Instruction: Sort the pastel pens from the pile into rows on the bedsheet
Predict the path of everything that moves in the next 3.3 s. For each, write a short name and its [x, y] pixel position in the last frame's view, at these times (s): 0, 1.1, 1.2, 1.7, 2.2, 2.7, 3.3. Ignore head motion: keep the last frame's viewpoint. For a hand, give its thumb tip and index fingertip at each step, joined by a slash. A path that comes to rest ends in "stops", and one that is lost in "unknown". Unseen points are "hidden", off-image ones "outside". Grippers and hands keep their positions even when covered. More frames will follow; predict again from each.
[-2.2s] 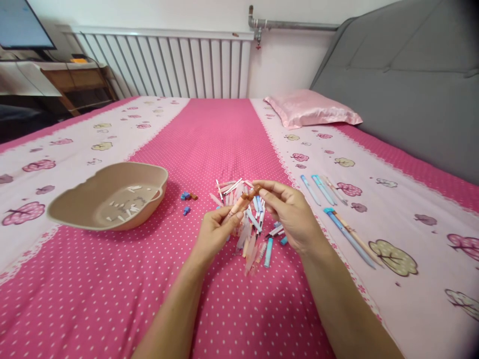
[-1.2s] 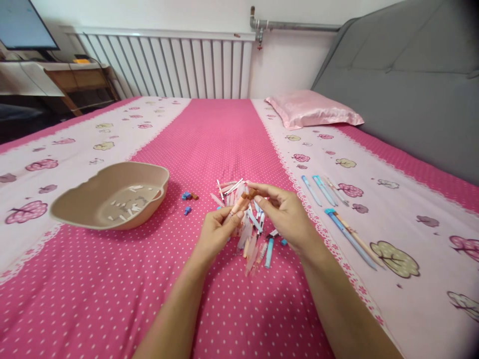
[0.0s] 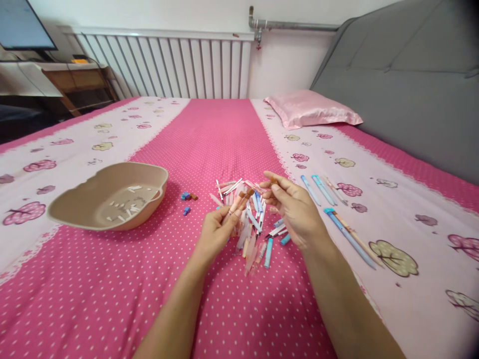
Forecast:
pair of peach pens with brown caps: [236, 207] [239, 214] [239, 214] [239, 213] [239, 207] [248, 204] [247, 195]
left hand: [246, 211]/[241, 224] [250, 218]/[248, 225] [250, 218]/[248, 224] [248, 216]/[248, 225] [245, 209]/[246, 222] [249, 213]/[253, 222] [253, 214]/[253, 232]
right hand: [271, 183]/[265, 173] [261, 192]/[254, 186] [260, 192]/[253, 187] [258, 197]/[246, 189] [244, 200]/[243, 186] [242, 192]/[236, 202] [237, 197]/[231, 193]

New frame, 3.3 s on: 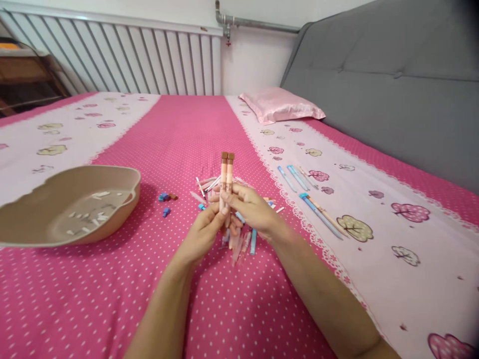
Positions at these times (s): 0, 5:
right hand: [215, 189]/[210, 188] [293, 181]/[300, 178]

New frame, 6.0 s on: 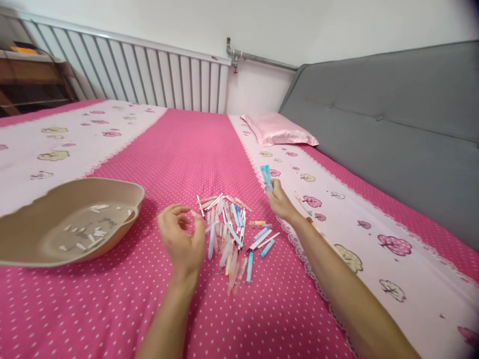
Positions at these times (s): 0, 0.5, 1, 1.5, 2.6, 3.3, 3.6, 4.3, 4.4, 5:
bunch of three blue pens: [269, 187] [236, 223] [243, 227] [255, 228] [148, 224] [164, 220] [158, 219] [165, 225] [164, 222] [223, 227]
teal pen cap: hidden [163, 214] [163, 214] [163, 214] hidden hidden hidden hidden hidden [232, 238]
left hand: [197, 216]/[191, 211] [238, 237]/[242, 222] [245, 242]/[247, 222] [264, 251]/[262, 229] [166, 220]/[163, 223] [170, 222]/[168, 219] [166, 223]/[162, 219] [168, 234]/[167, 229] [178, 228]/[175, 223] [243, 240]/[240, 229]
right hand: [267, 193]/[266, 188] [227, 229]/[224, 221] [238, 226]/[235, 218] [256, 215]/[249, 215] [231, 232]/[233, 217] [228, 236]/[229, 224] [229, 236]/[229, 225] [227, 236]/[225, 229] [230, 229]/[225, 227] [237, 226]/[231, 224]

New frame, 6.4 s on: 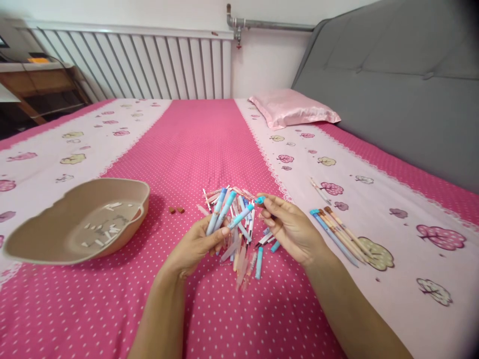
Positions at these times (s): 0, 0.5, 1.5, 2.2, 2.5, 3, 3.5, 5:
bunch of three blue pens: [223, 219] [224, 220] [228, 221] [233, 229] [233, 231] [236, 233] [236, 232] [241, 235]
teal pen cap: [260, 200] [261, 203] [259, 205] [269, 223] [271, 226] [274, 232] [271, 232] [278, 237]
dark blue pen cap: hidden hidden hidden [271, 202] [264, 203] [260, 208] [261, 209] [263, 216]
dark blue pen cap: hidden hidden hidden hidden hidden hidden [286, 214] [277, 196]
left hand: [235, 229]/[223, 235] [234, 229]/[224, 234] [242, 230]/[238, 229] [237, 227]/[245, 237] [240, 230]/[245, 245] [243, 233]/[245, 255] [242, 233]/[245, 253] [247, 237]/[250, 257]
right hand: [263, 200]/[262, 197] [262, 203]/[258, 197] [270, 197]/[264, 194] [272, 205]/[271, 195] [264, 204]/[261, 196] [262, 207]/[266, 204] [258, 212]/[259, 205] [276, 193]/[276, 193]

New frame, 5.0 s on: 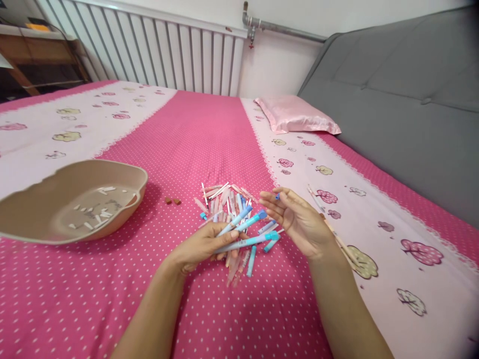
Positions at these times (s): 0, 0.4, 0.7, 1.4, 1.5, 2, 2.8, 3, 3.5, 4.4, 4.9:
bunch of three blue pens: [238, 231] [240, 237] [242, 239] [241, 238] [241, 239] [233, 220] [241, 219] [242, 222] [245, 221] [258, 219] [316, 194]
teal pen cap: [275, 236] [277, 247] [279, 253] [277, 251] [278, 252] [269, 215] [260, 189] [263, 191] [264, 192] [270, 186] [318, 168]
dark blue pen cap: [262, 214] [267, 225] [269, 229] [268, 227] [268, 227] [253, 198] [253, 188] [256, 190] [257, 191] [263, 184] [314, 169]
dark blue pen cap: [278, 196] [268, 205] [267, 208] [262, 212] [260, 214] [242, 190] [247, 188] [249, 190] [250, 189] [256, 182] [310, 169]
left hand: [244, 233]/[244, 254] [245, 240]/[242, 258] [246, 244]/[240, 266] [246, 244]/[240, 265] [246, 243]/[240, 263] [239, 223]/[242, 235] [249, 221]/[252, 234] [254, 224]/[254, 237] [258, 223]/[256, 238] [268, 242]/[266, 236] [246, 227]/[249, 218]
right hand: [277, 193]/[277, 193] [266, 205]/[266, 203] [266, 213]/[266, 203] [262, 217]/[258, 207] [263, 212]/[257, 207] [280, 192]/[260, 191] [249, 210]/[248, 215] [245, 211]/[247, 217] [244, 212]/[247, 220] [250, 204]/[239, 212] [306, 184]/[305, 188]

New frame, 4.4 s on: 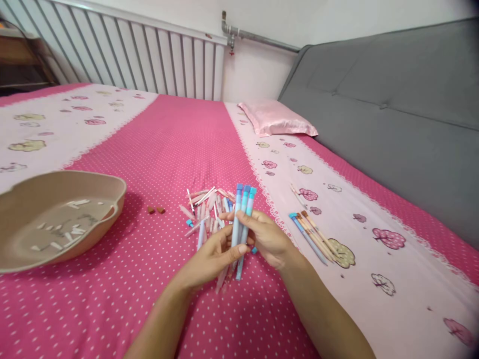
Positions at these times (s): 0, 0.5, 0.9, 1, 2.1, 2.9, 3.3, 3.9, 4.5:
bunch of three blue pens: [242, 223] [298, 194] [282, 193] [280, 194] [281, 197] stops
pale pink pen: [299, 197] hidden hidden hidden hidden hidden [297, 193] [291, 183] [174, 208]
teal pen cap: [253, 190] [298, 169] hidden hidden hidden hidden hidden hidden hidden
dark blue pen cap: [246, 188] [294, 171] hidden hidden hidden hidden hidden hidden hidden
dark blue pen cap: [239, 187] [291, 171] hidden hidden hidden hidden hidden hidden hidden
left hand: [252, 246]/[251, 240] [231, 233]/[234, 223] [230, 234]/[232, 224] [231, 233]/[232, 225] [233, 237]/[234, 228] [235, 238]/[235, 229] [235, 238]/[235, 229] [222, 225]/[223, 220] [193, 212]/[197, 200]
right hand: [234, 209]/[224, 218] [288, 185]/[287, 189] [273, 193]/[276, 194] [272, 193]/[276, 194] unknown

